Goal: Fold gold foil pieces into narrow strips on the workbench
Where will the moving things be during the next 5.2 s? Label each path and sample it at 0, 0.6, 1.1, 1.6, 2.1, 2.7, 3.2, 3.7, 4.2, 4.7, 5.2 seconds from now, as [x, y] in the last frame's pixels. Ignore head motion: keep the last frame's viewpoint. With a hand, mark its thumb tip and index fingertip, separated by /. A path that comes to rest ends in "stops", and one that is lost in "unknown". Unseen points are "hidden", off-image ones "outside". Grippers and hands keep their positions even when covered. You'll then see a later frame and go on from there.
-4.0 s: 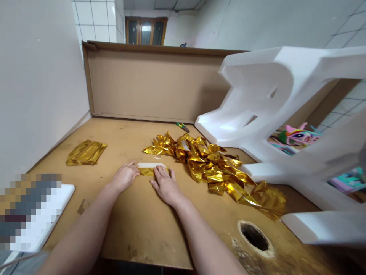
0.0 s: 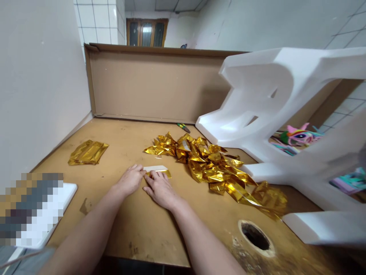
left hand: [142, 174]/[146, 177] [144, 176]/[145, 177] [143, 174]/[145, 175] [143, 174]/[145, 174] [144, 175]/[145, 179] [156, 187]/[158, 177] stops
right hand: [143, 187]/[143, 175] [149, 184]/[148, 184] [150, 185]/[150, 182] [157, 184]/[154, 181] [168, 181]/[163, 181] [167, 180]/[163, 181] [166, 180]/[162, 182] [166, 180]/[160, 181] [166, 178]/[159, 180] [163, 175]/[159, 177] [162, 172]/[161, 175]

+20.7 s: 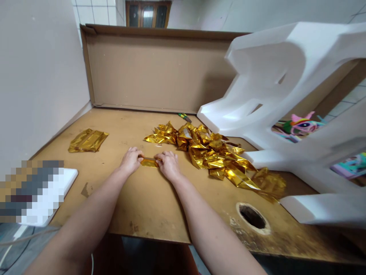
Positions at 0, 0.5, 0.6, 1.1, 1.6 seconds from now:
right hand: [157, 160]/[152, 159] [156, 160]/[150, 159] [156, 160]/[150, 159] [154, 160]/[146, 158] [154, 161]/[145, 157]

